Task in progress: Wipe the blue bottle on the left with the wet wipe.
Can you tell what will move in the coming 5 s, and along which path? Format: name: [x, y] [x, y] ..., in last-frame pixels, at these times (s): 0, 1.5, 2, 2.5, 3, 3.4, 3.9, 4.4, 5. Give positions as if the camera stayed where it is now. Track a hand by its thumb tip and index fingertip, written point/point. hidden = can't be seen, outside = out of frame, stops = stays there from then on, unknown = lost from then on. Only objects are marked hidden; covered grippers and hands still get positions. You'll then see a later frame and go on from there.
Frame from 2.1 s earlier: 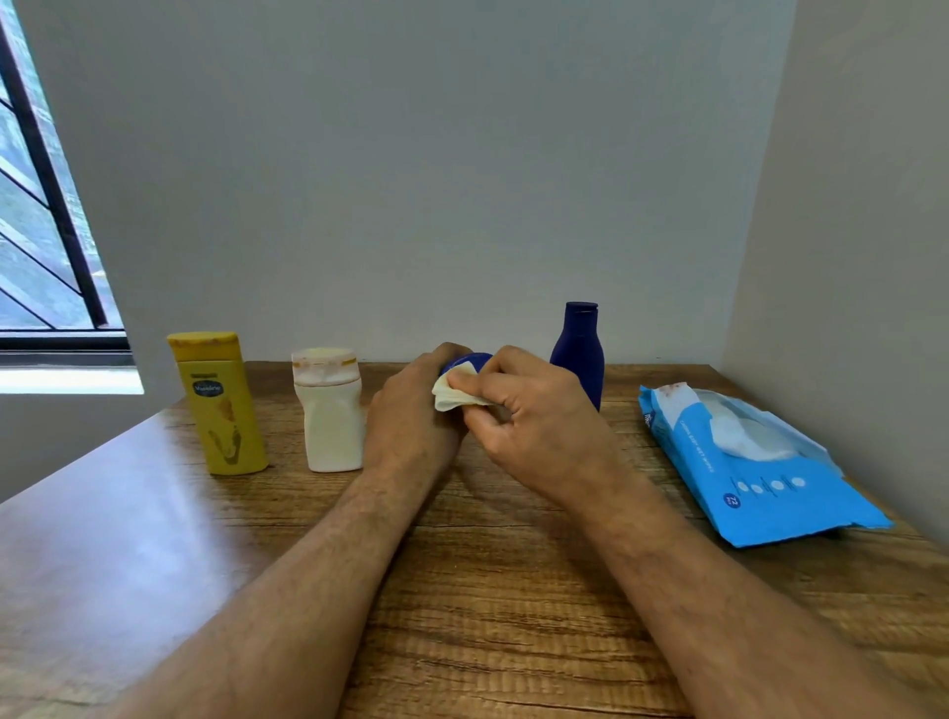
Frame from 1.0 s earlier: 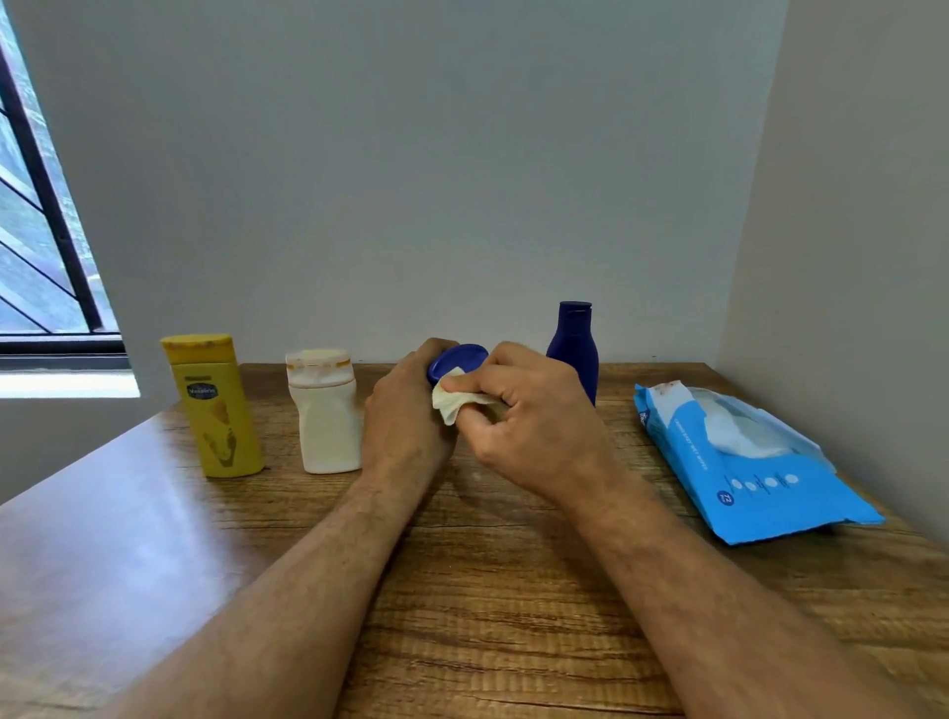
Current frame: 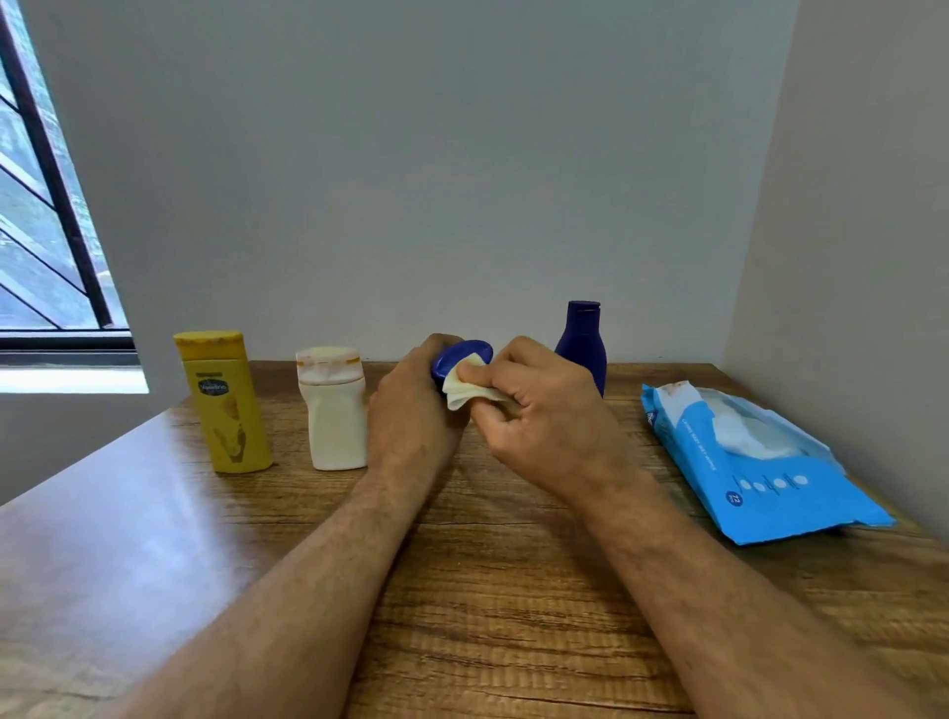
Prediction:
dark blue bottle: [458, 360] [457, 365] [458, 362] [464, 360] [478, 376] [459, 377] [465, 388] [456, 384] [466, 384]
white wet wipe: [464, 387] [479, 381] [500, 353] [508, 347] [506, 363] [507, 350] stops
left hand: [474, 375]/[470, 346] [478, 370]/[472, 343] [499, 371]/[483, 338] [457, 395]/[486, 330] [484, 377]/[466, 305] [471, 418]/[458, 331] [462, 434]/[481, 361] [460, 431]/[475, 355] [461, 429]/[480, 362]
right hand: [468, 393]/[460, 360] [482, 379]/[472, 351] [499, 348]/[495, 318] [512, 349]/[497, 336] [503, 355]/[494, 354] [505, 348]/[497, 327] [514, 355]/[501, 326] [510, 355]/[500, 323] [521, 345]/[507, 315]

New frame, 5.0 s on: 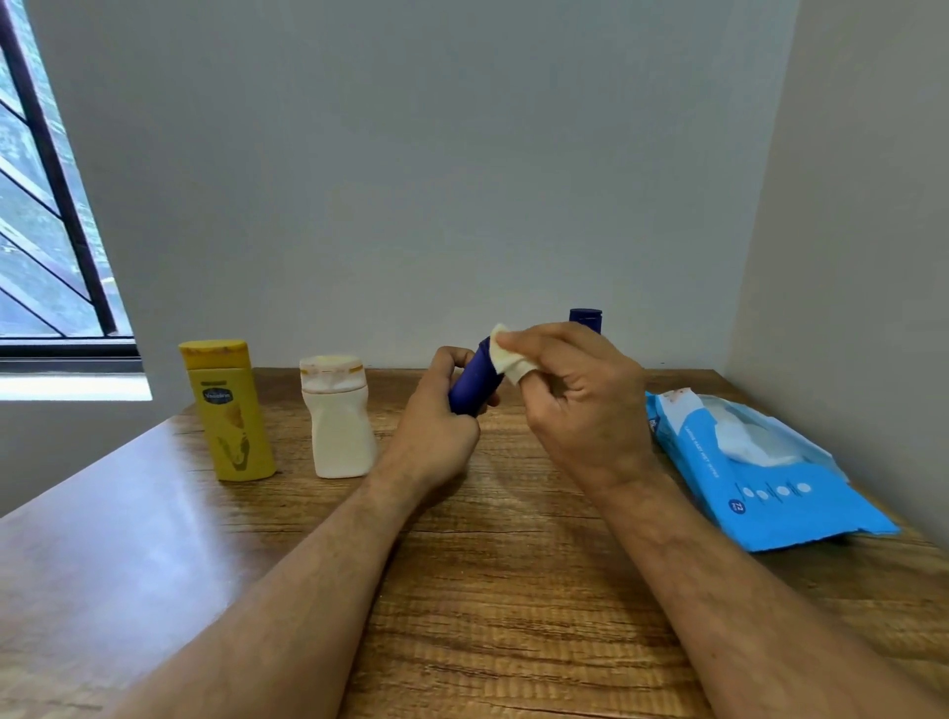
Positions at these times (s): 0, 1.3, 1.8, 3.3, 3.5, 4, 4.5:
dark blue bottle: [469, 391] [487, 394] [491, 405] [465, 399] [449, 400] [468, 405] [479, 394]
white wet wipe: [509, 357] [513, 375] [533, 357] [502, 370] [485, 405] [492, 391] [514, 380]
left hand: [464, 437]/[482, 370] [504, 437]/[492, 364] [537, 413]/[501, 361] [473, 374]/[479, 356] [476, 354]/[474, 373] [445, 366]/[485, 357] [479, 383]/[474, 344]
right hand: [524, 354]/[510, 323] [511, 367]/[510, 356] [536, 361]/[527, 330] [505, 365]/[487, 342] [478, 402]/[465, 389] [485, 380]/[476, 367] [519, 381]/[506, 357]

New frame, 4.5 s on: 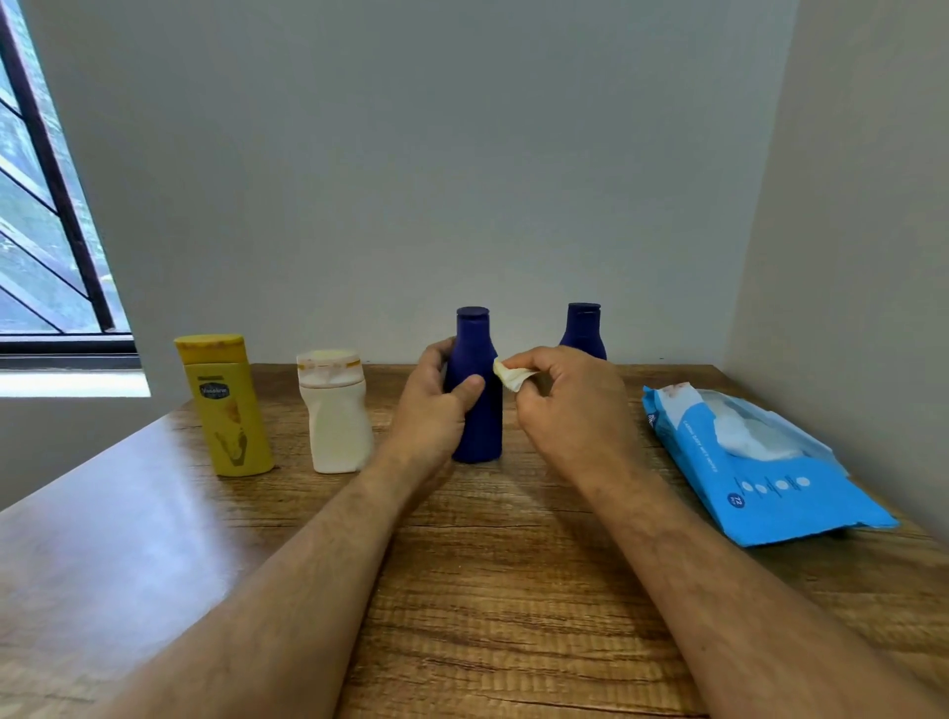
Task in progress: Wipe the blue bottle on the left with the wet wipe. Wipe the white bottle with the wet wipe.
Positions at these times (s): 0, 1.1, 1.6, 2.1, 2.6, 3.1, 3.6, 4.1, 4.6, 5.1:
white wet wipe: [512, 375] [517, 374] [521, 364] [502, 380] [513, 370] [507, 373] [508, 371] [500, 366] [487, 386] [456, 413]
white bottle: [335, 412] [335, 412] [335, 412] [335, 412] [335, 412] [335, 412] [390, 378] [447, 396] [453, 400] [423, 391]
left hand: [476, 378]/[472, 339] [493, 411]/[475, 370] [478, 441]/[443, 387] [466, 399]/[446, 375] [400, 359]/[360, 329] [387, 400]/[299, 340] [428, 364]/[351, 339] [472, 357]/[472, 363] [425, 353]/[471, 355] [388, 332]/[427, 314]
right hand: [516, 376]/[503, 351] [521, 376]/[515, 349] [523, 368]/[522, 338] [509, 384]/[500, 354] [515, 375]/[507, 346] [507, 381]/[503, 348] [512, 378]/[503, 346] [506, 370]/[489, 343] [489, 384]/[472, 359] [459, 408]/[443, 379]

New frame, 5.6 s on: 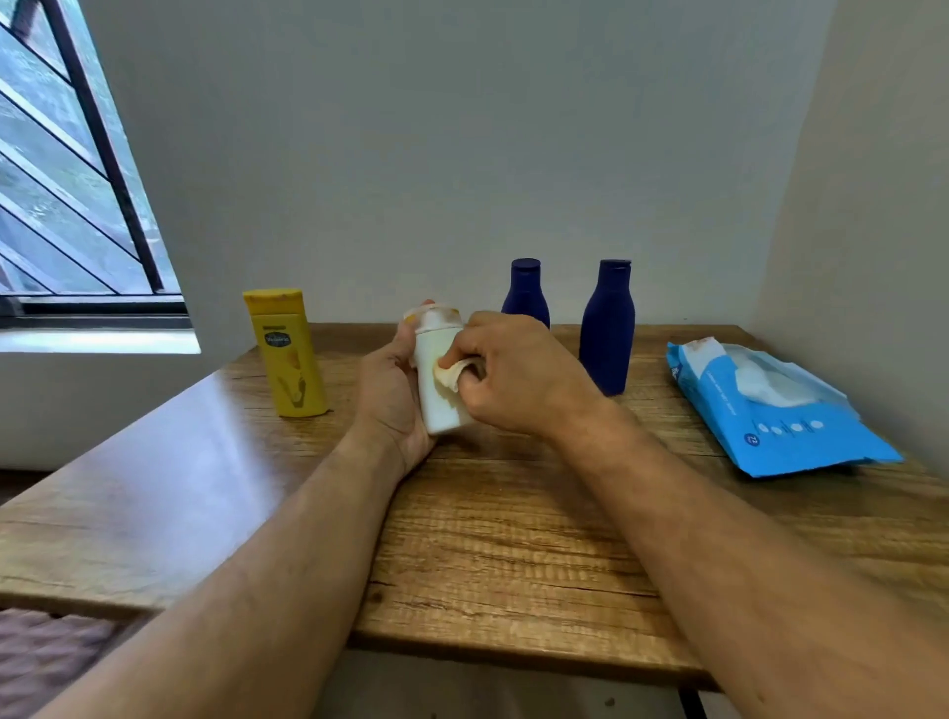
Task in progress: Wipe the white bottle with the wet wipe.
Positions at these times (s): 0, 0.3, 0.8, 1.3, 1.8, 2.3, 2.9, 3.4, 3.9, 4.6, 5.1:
white wet wipe: [452, 374] [465, 410] [456, 411] [454, 410] [447, 416] [466, 368] [462, 409] [468, 387] [498, 341] [490, 352] [487, 345]
white bottle: [439, 371] [438, 372] [436, 369] [436, 370] [450, 373] [461, 381] [445, 372] [440, 371] [441, 371] [424, 372] [419, 354]
left hand: [412, 321]/[447, 310] [410, 324]/[441, 310] [407, 318]/[444, 310] [407, 322]/[456, 333] [426, 326]/[472, 336] [434, 327]/[484, 332] [410, 325]/[464, 332] [403, 327]/[457, 333] [415, 333]/[434, 328] [435, 320]/[456, 337] [402, 306]/[438, 325]
right hand: [459, 366]/[443, 360] [468, 403]/[452, 391] [454, 405]/[438, 385] [449, 402]/[433, 383] [452, 405]/[428, 390] [468, 362]/[453, 338] [457, 406]/[442, 390] [470, 385]/[448, 367] [496, 326]/[495, 311] [488, 354]/[481, 336] [517, 351]/[493, 355]

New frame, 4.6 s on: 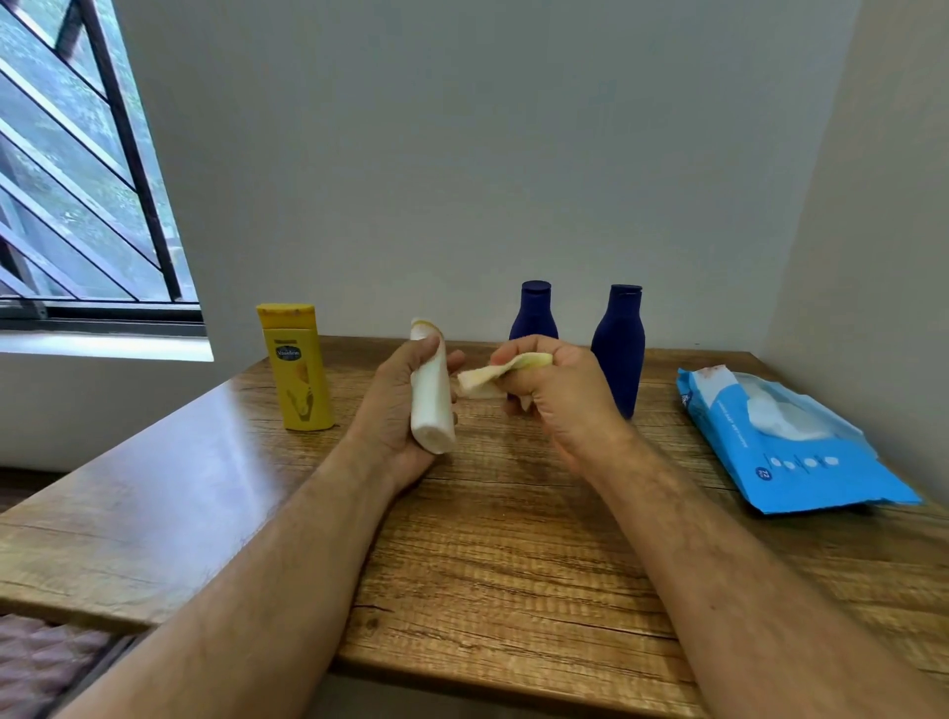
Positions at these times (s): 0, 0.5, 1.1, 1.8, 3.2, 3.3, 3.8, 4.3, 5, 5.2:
white wet wipe: [497, 372] [494, 364] [495, 353] [439, 393] [440, 399] [456, 369] [438, 403] [439, 400] stops
white bottle: [430, 388] [426, 370] [445, 377] [425, 372] [439, 373] [457, 388] [435, 376] [420, 373] [427, 371] [415, 375]
left hand: [443, 338]/[463, 355] [411, 322]/[446, 342] [435, 330]/[471, 348] [408, 327]/[457, 348] [415, 328]/[467, 357] [441, 333]/[489, 358] [409, 328]/[461, 356] [384, 327]/[440, 345] [392, 323]/[450, 343] [377, 340]/[434, 350]
right hand: [495, 373]/[488, 356] [523, 371]/[500, 375] [496, 357]/[499, 315] [440, 413]/[437, 394] [456, 410]/[432, 385] [468, 385]/[447, 358] [460, 418]/[431, 395] [468, 416]/[438, 392] [462, 410]/[434, 380] [469, 404]/[439, 382]

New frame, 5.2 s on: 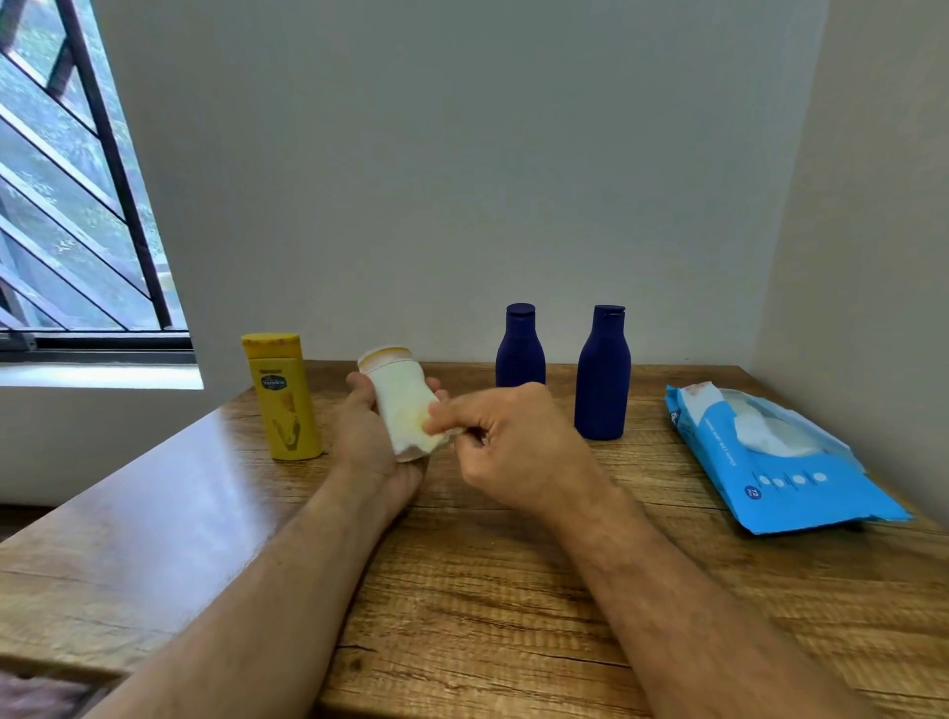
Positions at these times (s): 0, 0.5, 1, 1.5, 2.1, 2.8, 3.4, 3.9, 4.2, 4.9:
white wet wipe: [421, 422] [437, 383] [417, 415] [429, 392] [468, 376] [478, 360] [427, 386] [422, 387] [489, 361] [463, 357]
white bottle: [402, 402] [413, 404] [420, 396] [409, 388] [416, 395] [453, 397] stops
left hand: [362, 367]/[420, 376] [396, 384]/[433, 385] [411, 389]/[438, 394] [403, 375]/[392, 374] [407, 380]/[364, 367] [457, 428]/[470, 393] [447, 413]/[456, 395] [448, 416]/[447, 393] [472, 418]/[467, 383] [480, 396]/[440, 351]
right hand: [454, 431]/[424, 410] [461, 398]/[443, 361] [413, 454]/[404, 422] [436, 405]/[429, 377] [472, 376]/[470, 351] [489, 368]/[478, 339] [449, 399]/[432, 368] [452, 404]/[429, 375] [511, 368]/[496, 336] [479, 379]/[469, 342]

